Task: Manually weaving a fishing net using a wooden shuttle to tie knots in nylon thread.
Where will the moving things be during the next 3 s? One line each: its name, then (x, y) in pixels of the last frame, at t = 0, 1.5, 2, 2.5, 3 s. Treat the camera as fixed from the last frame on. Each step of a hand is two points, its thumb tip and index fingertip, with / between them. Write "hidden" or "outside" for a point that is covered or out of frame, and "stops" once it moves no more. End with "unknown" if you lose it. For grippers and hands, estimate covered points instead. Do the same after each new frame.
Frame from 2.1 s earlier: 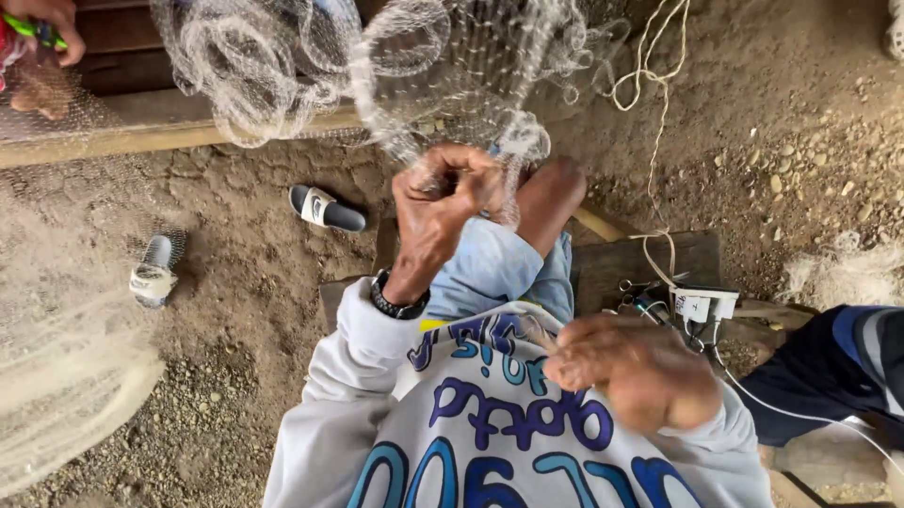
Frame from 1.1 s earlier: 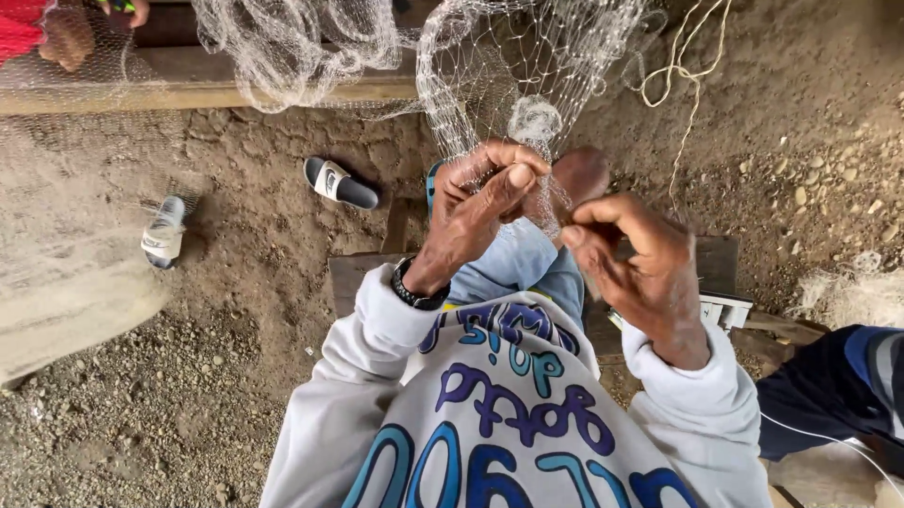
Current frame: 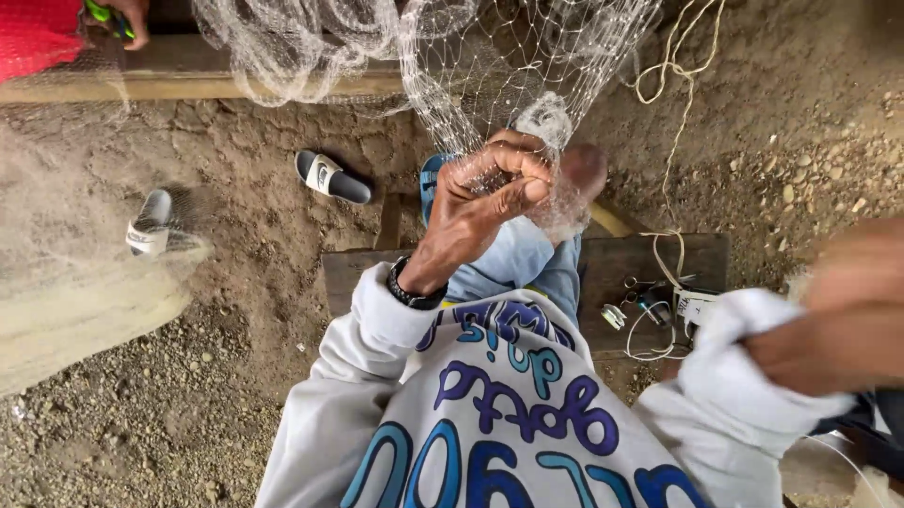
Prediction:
white nylon fishing net: (511, 78) (506, 81) (491, 80) (492, 80) (514, 73)
left hand: (540, 187)/(544, 181) (520, 155)/(531, 150) (497, 147)/(508, 145) (502, 161)/(506, 167) (543, 168)/(544, 142)
right hand: (739, 231)/(716, 213) (548, 219)/(558, 214) (565, 212)/(569, 203) unknown

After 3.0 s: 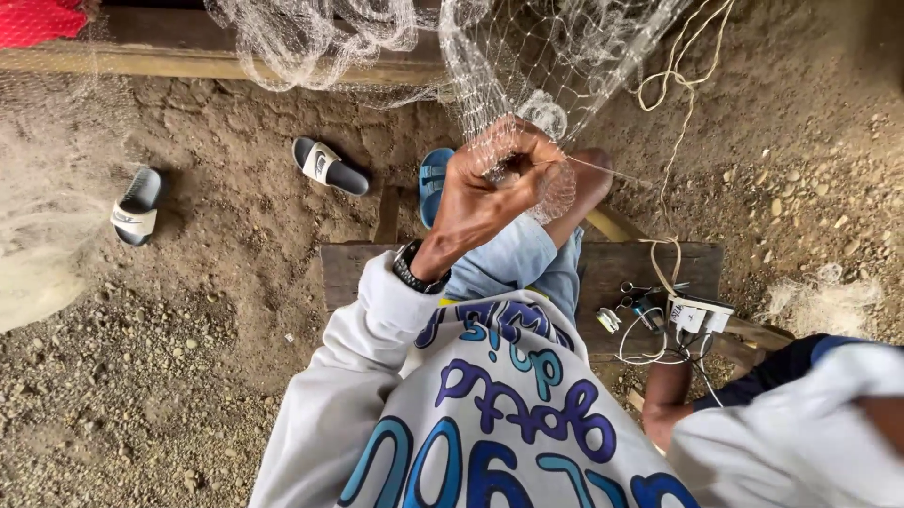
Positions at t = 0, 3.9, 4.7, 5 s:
white nylon fishing net: (537, 73) (572, 81) (592, 88) (595, 88)
left hand: (559, 172)/(563, 146) (561, 190)/(572, 190) (581, 188)/(586, 202) (575, 189)/(586, 184)

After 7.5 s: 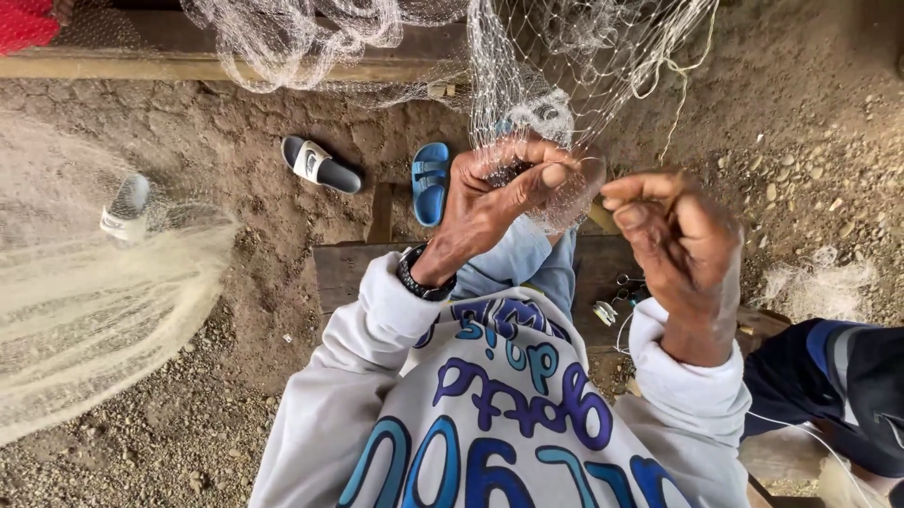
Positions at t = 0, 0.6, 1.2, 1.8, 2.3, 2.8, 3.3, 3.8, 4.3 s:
white nylon fishing net: (554, 82) (551, 89) (549, 92) (545, 100) (507, 62) (446, 59) (469, 58) (463, 62) (485, 50)
wooden netting shuttle: hidden hidden hidden (770, 384) (820, 280) (754, 183) (729, 96) (712, 77) (668, 99)
left hand: (559, 172)/(573, 168) (561, 183)/(570, 181) (554, 188)/(563, 182) (554, 195)/(561, 188) (530, 154)/(535, 157) (459, 164)/(477, 159) (476, 187)/(504, 177) (473, 186)/(497, 204) (492, 180)/(517, 187)
right hand: (626, 213)/(621, 197) (617, 228)/(611, 220) (643, 345)/(616, 328) (726, 371)/(684, 350) (857, 242)/(837, 222) (763, 170)/(761, 166) (676, 72)/(666, 97) (715, 60)/(705, 68) (596, 128)/(585, 113)

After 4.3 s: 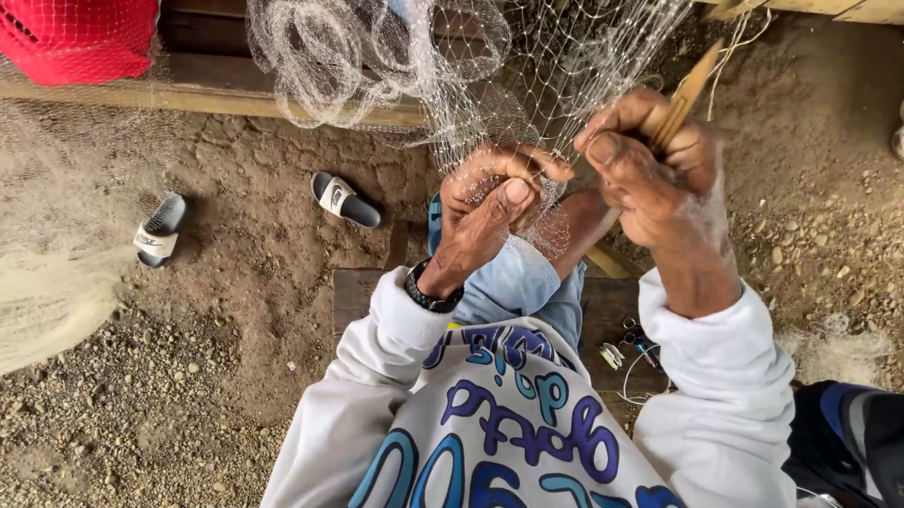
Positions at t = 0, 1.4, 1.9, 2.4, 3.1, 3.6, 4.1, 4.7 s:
white nylon fishing net: (520, 85) (534, 88) (569, 96) (568, 97) (569, 97) (576, 100) (587, 106) (567, 94)
wooden netting shuttle: (664, 130) (656, 137) (680, 190) (664, 201) (674, 171) (689, 188) (675, 223) (678, 166)
left hand: (521, 183)/(540, 193) (554, 171)/(558, 179) (571, 179)/(572, 178) (606, 175)/(608, 155) (583, 174)/(590, 183) (575, 172)/(581, 174) (611, 187)/(616, 179) (578, 165)/(584, 176)
right hand: (606, 151)/(597, 140) (610, 147)/(590, 150) (617, 181)/(614, 169) (615, 180)/(614, 175) (616, 167)/(611, 161) (628, 178)/(627, 168) (612, 194)/(616, 187) (629, 165)/(603, 152)

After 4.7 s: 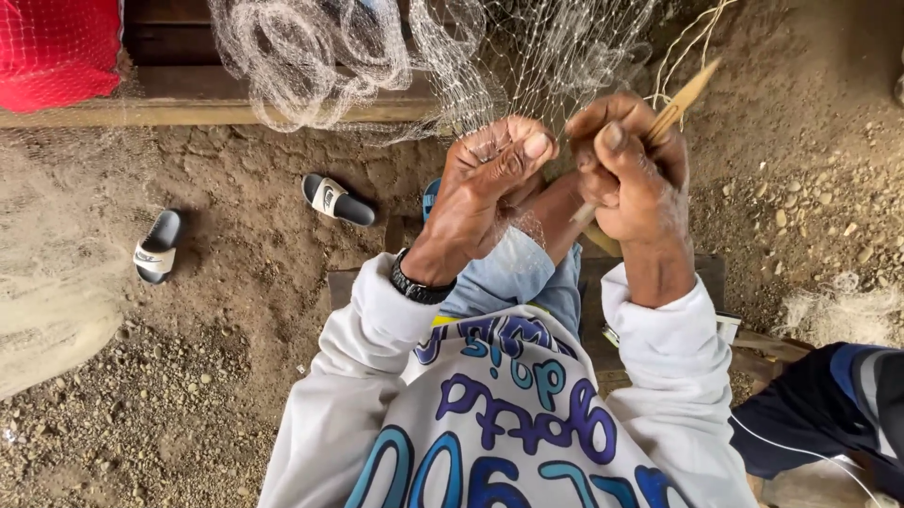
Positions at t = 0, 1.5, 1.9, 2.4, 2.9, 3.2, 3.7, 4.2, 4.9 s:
white nylon fishing net: (525, 73) (524, 79) (524, 75) (524, 78) (532, 84) (523, 79) (524, 84) (522, 87) (526, 97)
wooden netting shuttle: (650, 138) (647, 151) (652, 149) (658, 151) (645, 160) (637, 148) (637, 156) (631, 151) (623, 160)
left hand: (545, 148)/(553, 158) (558, 159)/(557, 154) (539, 150)/(561, 136) (550, 156)/(558, 145) (542, 167)/(556, 183) (520, 177)/(541, 173) (508, 179)/(525, 180) (523, 193)/(533, 200) (521, 193)/(545, 197)
right hand: (599, 143)/(573, 131) (576, 143)/(571, 137) (580, 142)/(583, 140) (579, 139)/(586, 131) (570, 143)/(578, 143) (584, 146)/(573, 150) (562, 160)/(565, 148) (561, 155)/(553, 147) (566, 169)/(553, 162)

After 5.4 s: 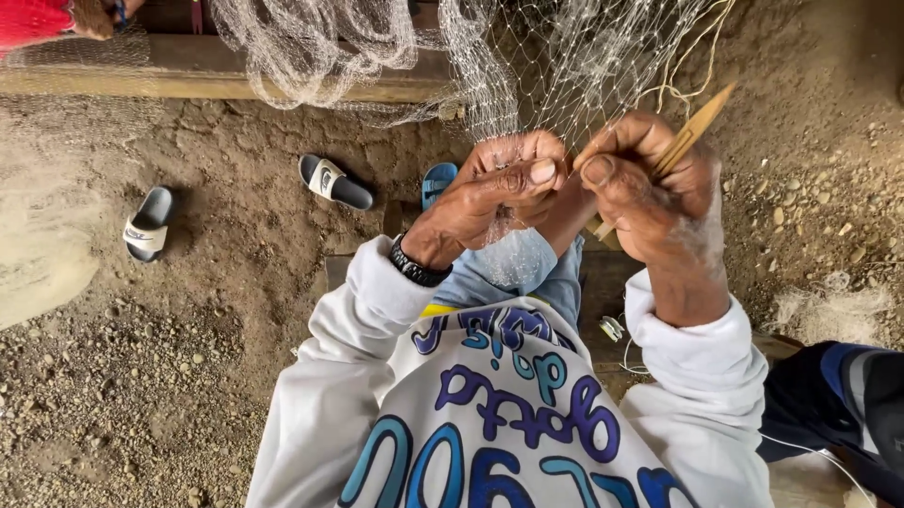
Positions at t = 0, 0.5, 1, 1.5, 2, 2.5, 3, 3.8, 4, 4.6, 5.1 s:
white nylon fishing net: (548, 78) (557, 76) (549, 74) (543, 74) (537, 74) (552, 75) (570, 73) (547, 76) (550, 76) (549, 77) (572, 81)
wooden netting shuttle: (664, 164) (655, 188) (654, 189) (664, 178) (675, 163) (658, 167) (666, 161) (678, 152) (680, 154) (655, 191) (624, 216)
left hand: (526, 178)/(562, 178) (539, 177)/(572, 168) (550, 174)/(573, 172) (517, 168)/(553, 176) (526, 171)/(557, 180) (560, 166)/(569, 182) (577, 157)/(575, 178) (551, 161)/(563, 171) (553, 162)/(565, 175) (570, 158)/(575, 169) (567, 176)/(571, 181)
right hand: (591, 161)/(589, 153) (576, 176)/(589, 173) (575, 179)/(589, 173) (602, 170)/(598, 162) (618, 154)/(597, 142) (582, 142)/(614, 163) (607, 123)/(614, 129) (614, 155)/(600, 153) (616, 153)/(601, 144) (606, 144)/(605, 155) (628, 153)/(617, 168)

